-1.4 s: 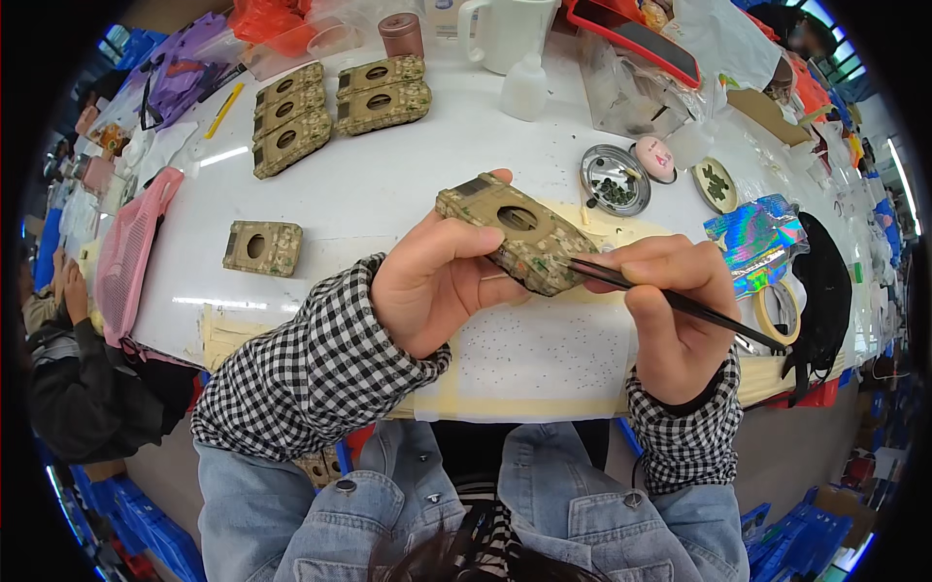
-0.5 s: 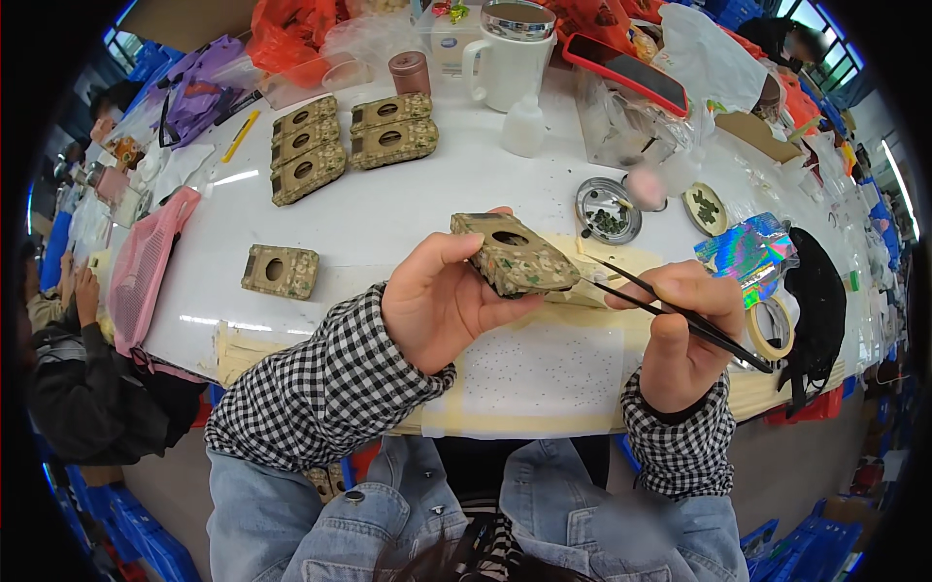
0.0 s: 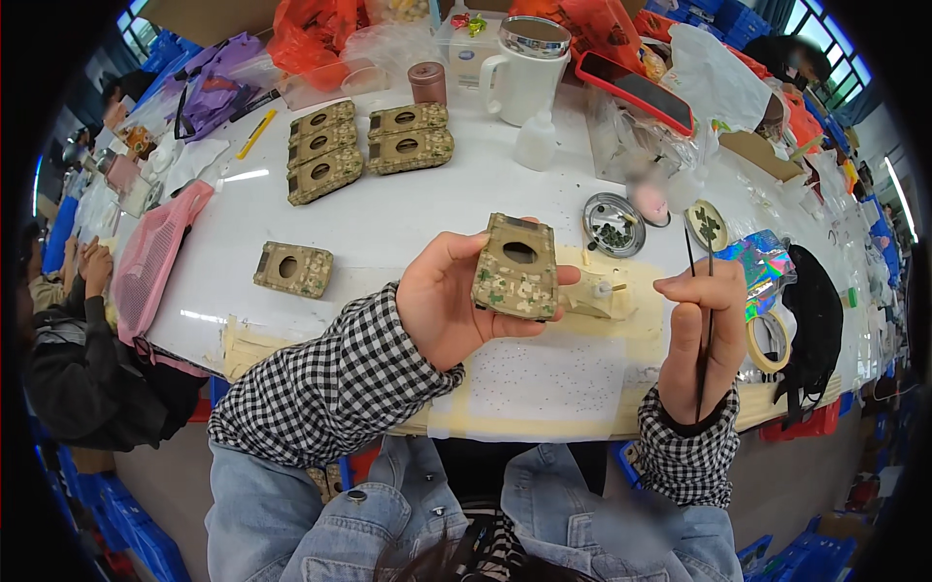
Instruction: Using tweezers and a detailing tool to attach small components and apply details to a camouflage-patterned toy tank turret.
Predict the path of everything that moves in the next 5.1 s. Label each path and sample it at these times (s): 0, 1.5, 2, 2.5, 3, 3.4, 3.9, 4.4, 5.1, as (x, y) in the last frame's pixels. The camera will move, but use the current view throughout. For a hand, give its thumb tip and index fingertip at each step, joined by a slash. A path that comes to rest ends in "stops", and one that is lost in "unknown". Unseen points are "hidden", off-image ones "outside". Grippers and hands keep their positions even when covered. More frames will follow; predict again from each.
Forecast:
camouflage toy tank hull: (517, 266) (533, 286) (535, 286) (535, 284) (522, 271) stops
black tweezers: (703, 317) (650, 315) (644, 315) (679, 313) (655, 307) (689, 338) (658, 398) (656, 391) (656, 390)
small wooden applicator stick: (617, 288) (583, 296) (576, 297) (618, 290) (613, 283) stops
left hand: (479, 232)/(544, 226) (491, 248)/(554, 249) (493, 248)/(554, 247) (495, 246)/(555, 247) (480, 240)/(543, 242) stops
right hand: (673, 298)/(675, 288) (589, 299)/(600, 282) (582, 299)/(592, 283) (633, 286)/(636, 275) (632, 283)/(643, 273) (667, 327)/(690, 257) (627, 399)/(624, 386) (630, 388)/(629, 386) (629, 388)/(629, 386)

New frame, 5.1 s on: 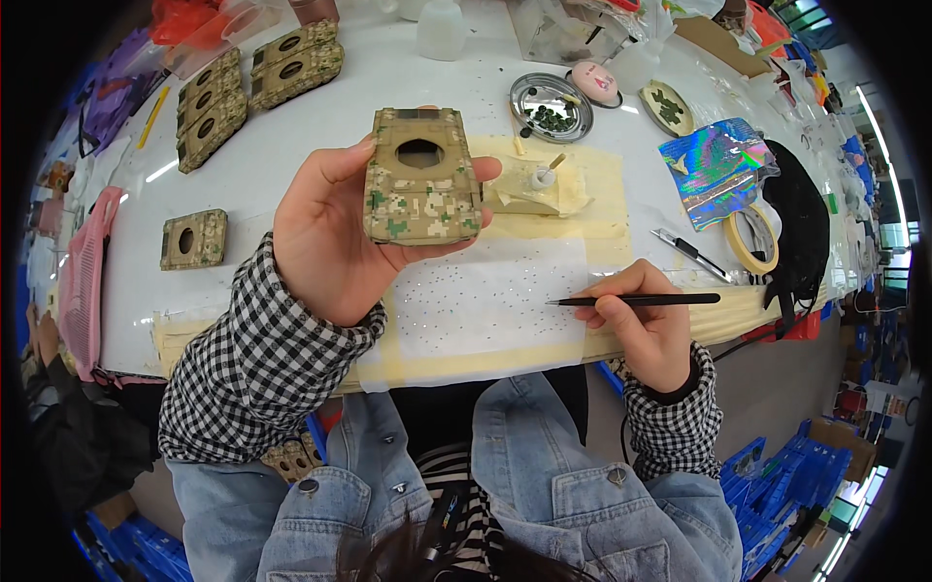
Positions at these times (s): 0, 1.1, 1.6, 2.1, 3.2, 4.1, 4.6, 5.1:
camouflage toy tank hull: (422, 175) (423, 176) (423, 176) hidden hidden (441, 178) (451, 183) (452, 183)
black tweezers: (633, 300) (631, 308) (630, 308) (629, 307) (629, 307) (686, 242) (600, 215) (606, 214)
right hand: (599, 300)/(599, 298) (593, 311)/(593, 306) (594, 312)/(595, 307) (591, 312)/(592, 307) (591, 312)/(594, 307) (625, 237)/(632, 214) (532, 216)/(530, 193) (528, 215)/(529, 191)

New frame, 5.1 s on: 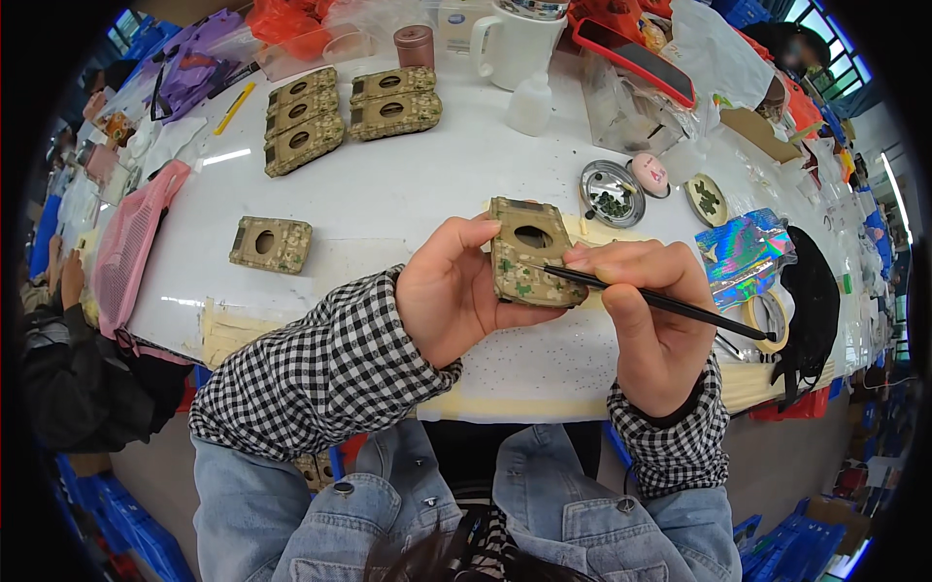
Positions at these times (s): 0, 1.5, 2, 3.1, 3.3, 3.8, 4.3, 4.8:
black tweezers: (657, 300) (649, 301) (652, 300) (652, 301) (650, 300) (647, 298) (655, 273) (656, 270)
right hand: (603, 294)/(603, 275) (599, 299)/(603, 278) (600, 298)/(606, 280) (599, 297)/(606, 275) (596, 299)/(602, 273) (593, 296)/(599, 269) (623, 264)/(619, 248) (624, 263)/(618, 249)

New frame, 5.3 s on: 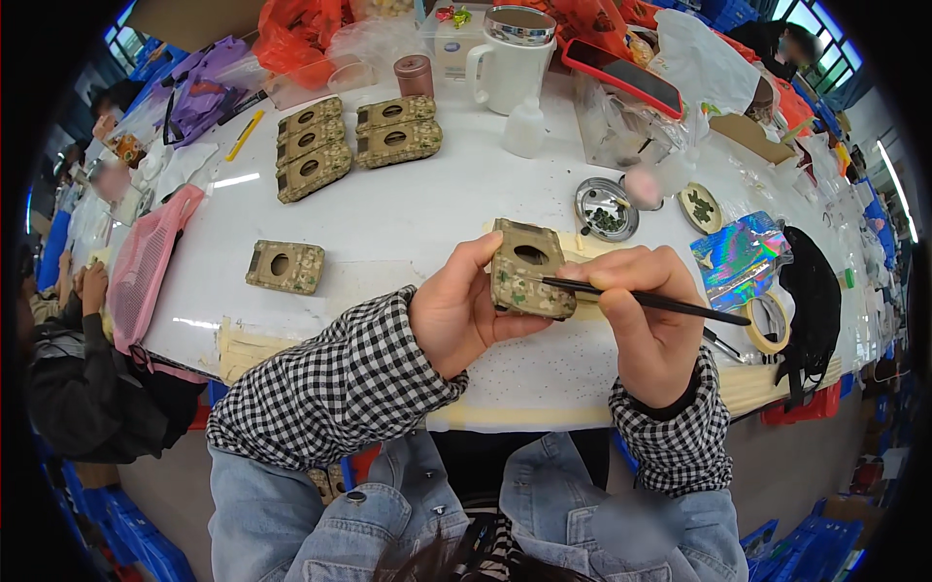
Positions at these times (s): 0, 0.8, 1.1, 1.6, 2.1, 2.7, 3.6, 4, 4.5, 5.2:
camouflage toy tank hull: (532, 269) (532, 271) (532, 272) (533, 273) (533, 272) (533, 272) (532, 288) (535, 295) stops
black tweezers: (641, 298) (642, 319) (641, 319) (641, 320) (641, 320) (641, 320) (617, 407) (604, 412) (604, 414) (587, 412)
left hand: (488, 230)/(546, 247) (496, 225)/(548, 228) (494, 226)/(549, 233) (495, 226)/(550, 231) (494, 227)/(550, 234) (494, 227)/(550, 235) (512, 252)/(551, 218) (517, 274)/(552, 207) (515, 270)/(554, 209) (514, 266)/(554, 211)
right hand: (597, 298)/(596, 283) (589, 322)/(595, 302) stops

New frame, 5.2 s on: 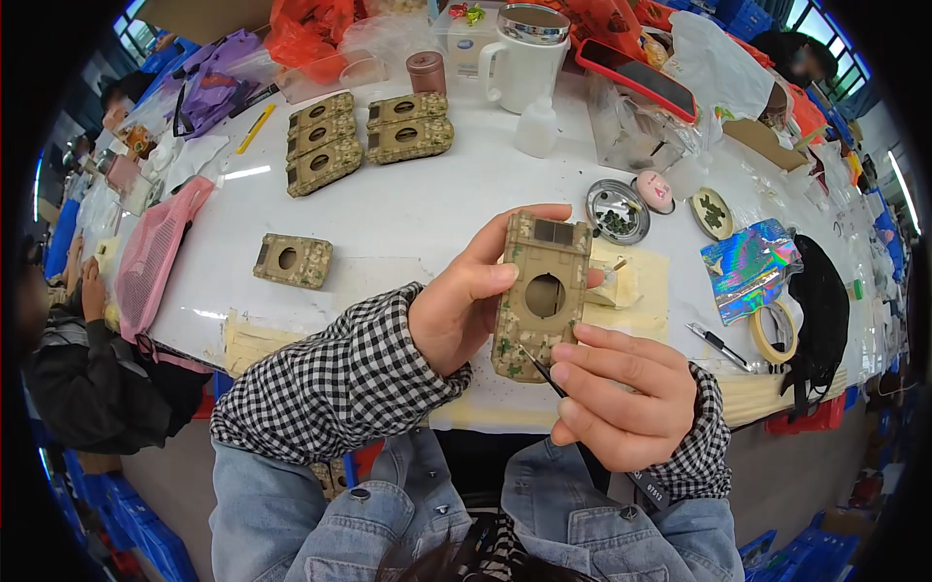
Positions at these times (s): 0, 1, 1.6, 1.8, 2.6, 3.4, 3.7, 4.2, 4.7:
camouflage toy tank hull: (543, 297) (534, 299) (548, 280) (552, 275) (552, 273) (551, 274) (551, 274) (551, 274) hidden
black tweezers: (590, 418) (602, 428) (660, 372) (658, 298) (648, 291) stops
left hand: (521, 268)/(564, 212) (516, 247)/(567, 226) (513, 232)/(565, 230) (509, 230)/(559, 231) (505, 232)/(555, 235) unknown
right hand: (553, 421)/(585, 405) (575, 424)/(609, 424) (615, 377)/(635, 356) (637, 295)/(628, 284) (627, 284)/(620, 278) stops

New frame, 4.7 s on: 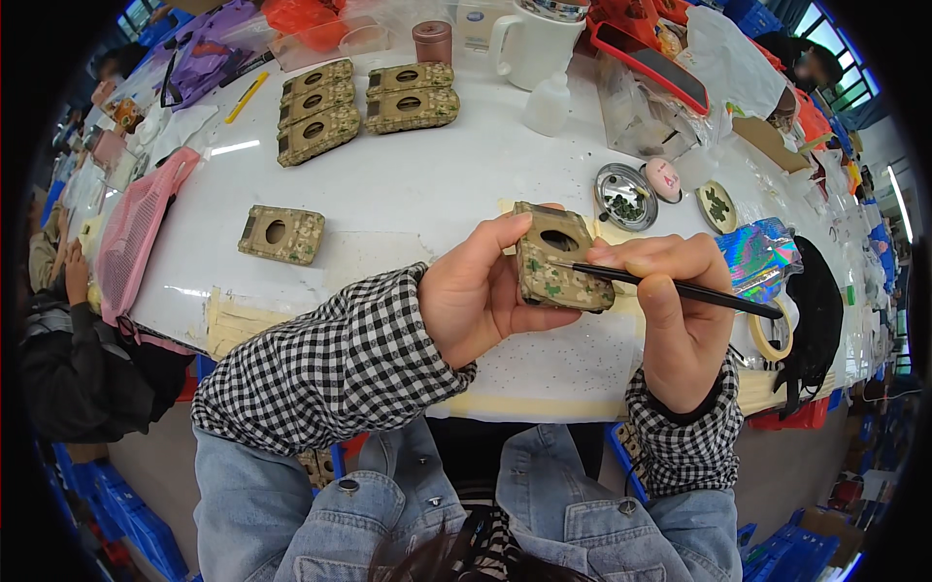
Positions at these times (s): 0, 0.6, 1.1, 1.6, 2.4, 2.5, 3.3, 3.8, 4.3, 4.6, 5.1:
camouflage toy tank hull: hidden hidden (559, 257) (560, 256) (545, 240) (545, 240) (557, 259) (556, 260) (555, 260) (544, 254) (544, 254)
black tweezers: (671, 287) (671, 288) (670, 288) (671, 288) (693, 283) (692, 284) (679, 310) (677, 314) (721, 305) (722, 294) (666, 283)
right hand: (651, 278)/(642, 272) (649, 279)/(642, 272) (643, 288)/(637, 273) (649, 277)/(642, 274) (666, 284)/(667, 254) (661, 288)/(663, 256) (637, 308)/(638, 291) (625, 314)/(631, 293) (700, 303)/(692, 278) (685, 272)/(691, 252) (635, 267)/(647, 254)

